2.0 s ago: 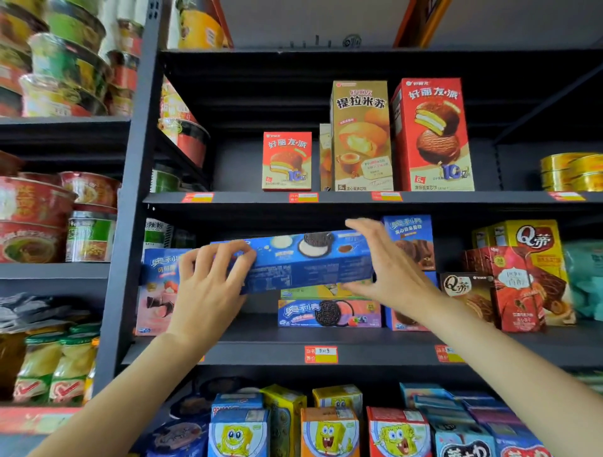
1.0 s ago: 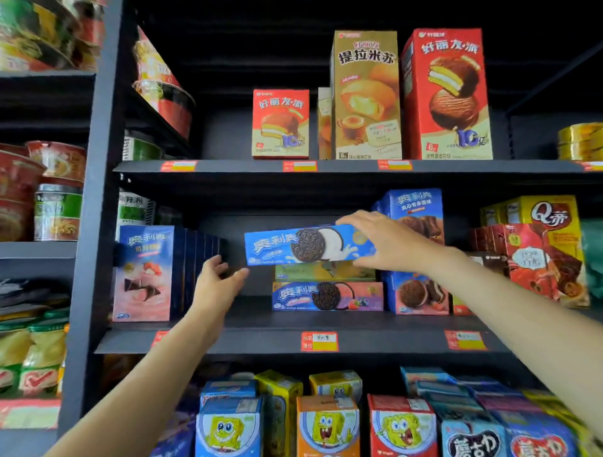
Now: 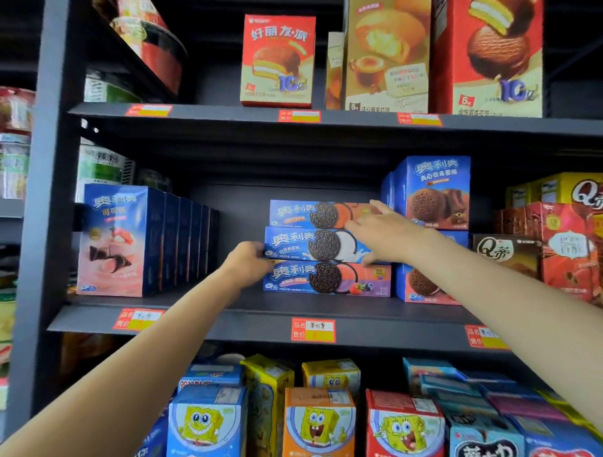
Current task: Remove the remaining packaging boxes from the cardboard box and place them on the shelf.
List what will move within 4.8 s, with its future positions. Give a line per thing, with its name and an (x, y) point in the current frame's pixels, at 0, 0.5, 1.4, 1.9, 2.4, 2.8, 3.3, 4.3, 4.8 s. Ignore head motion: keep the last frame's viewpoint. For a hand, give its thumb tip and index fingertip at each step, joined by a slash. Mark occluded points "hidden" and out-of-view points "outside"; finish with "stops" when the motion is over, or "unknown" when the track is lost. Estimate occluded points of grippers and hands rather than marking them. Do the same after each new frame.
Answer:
blue Oreo box: hidden hidden hidden hidden hidden hidden hidden (239, 198) (312, 194)
left hand: (270, 269)/(276, 261) (274, 271)/(263, 267) unknown
right hand: (360, 260)/(354, 231) (348, 270)/(331, 214) unknown

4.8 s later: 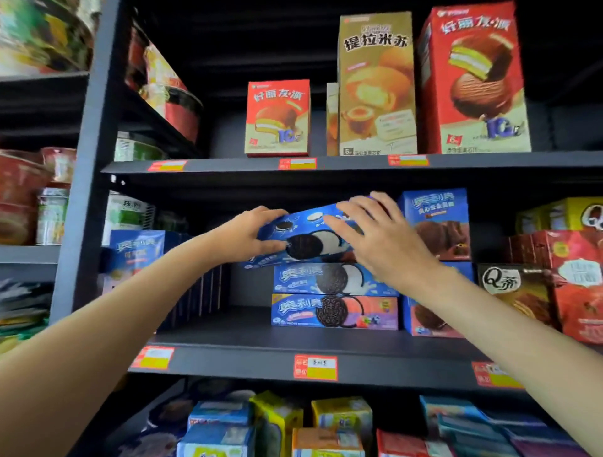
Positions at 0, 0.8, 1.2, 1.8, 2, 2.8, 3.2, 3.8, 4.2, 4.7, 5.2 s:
blue Oreo box: (306, 237) (328, 246) (331, 247) hidden hidden hidden hidden hidden (329, 245) stops
blue Oreo box: hidden hidden hidden hidden hidden hidden hidden hidden outside (184, 402) (310, 256)
left hand: (285, 244)/(286, 211) (283, 293)/(272, 256) (276, 291)/(267, 253) outside unknown
right hand: (367, 238)/(336, 208) (362, 255)/(351, 225) (358, 253)/(332, 221) outside unknown

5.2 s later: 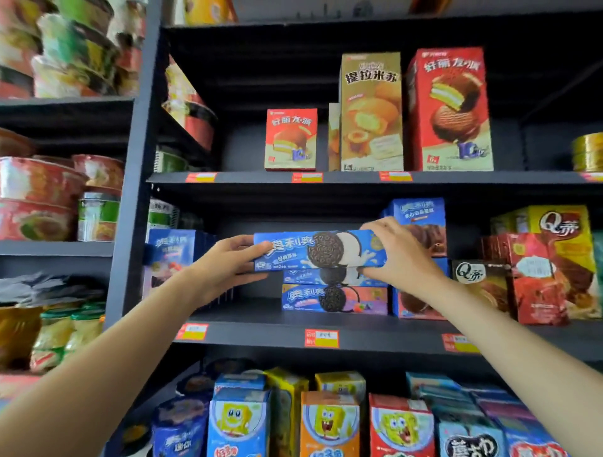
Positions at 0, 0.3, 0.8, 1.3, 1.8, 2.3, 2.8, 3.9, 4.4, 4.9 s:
blue Oreo box: (320, 251) (320, 264) (328, 264) (336, 272) (339, 293) (335, 302) hidden hidden hidden hidden
left hand: (271, 246)/(272, 246) (271, 256)/(276, 254) (265, 245)/(279, 268) (282, 266)/(284, 272) (290, 318)/(285, 285) (276, 308)/(278, 283) outside unknown
right hand: (360, 268)/(359, 231) (353, 288)/(350, 244) (360, 249)/(367, 256) (372, 260)/(369, 267) (373, 312)/(376, 281) (372, 304)/(378, 285) outside unknown

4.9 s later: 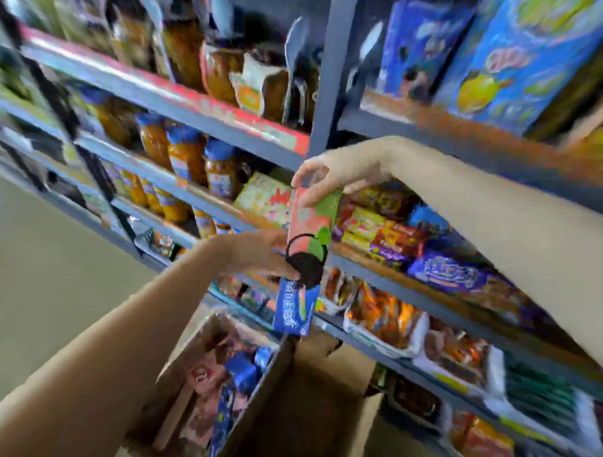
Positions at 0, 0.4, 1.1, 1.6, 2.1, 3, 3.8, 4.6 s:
pink and blue Oreo box: (306, 261) (452, 57) hidden hidden hidden hidden hidden hidden
left hand: (298, 288)/(302, 261) (489, 69)/(502, 35) unknown
right hand: (297, 207)/(293, 199) outside unknown

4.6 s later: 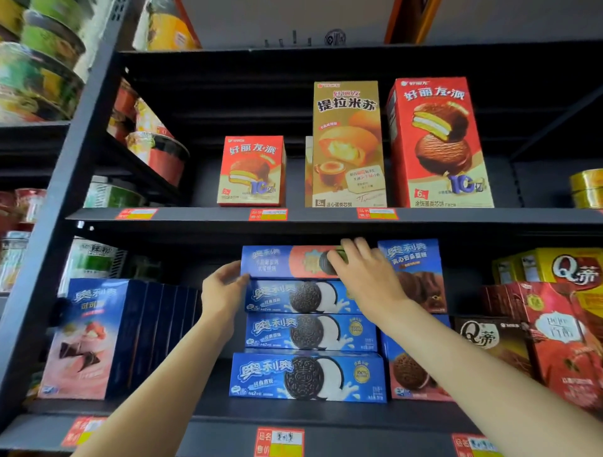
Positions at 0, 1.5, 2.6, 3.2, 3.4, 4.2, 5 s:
green and blue Oreo box: hidden hidden hidden hidden hidden (187, 398) (293, 319)

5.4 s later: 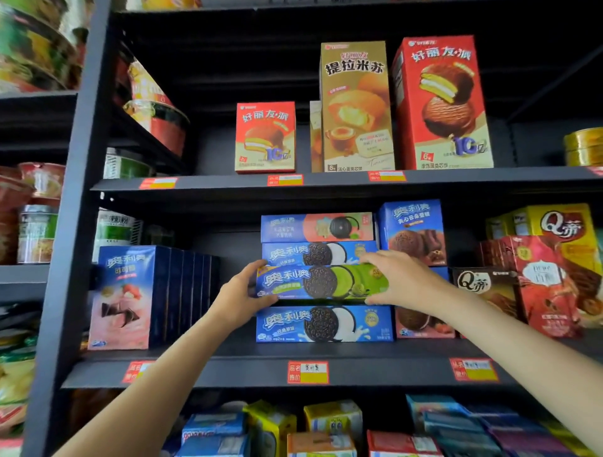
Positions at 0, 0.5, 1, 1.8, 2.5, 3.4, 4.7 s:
left hand: (275, 299)/(268, 263) (271, 300)/(262, 269) outside unknown
right hand: (360, 298)/(355, 258) (363, 295)/(358, 267) outside unknown

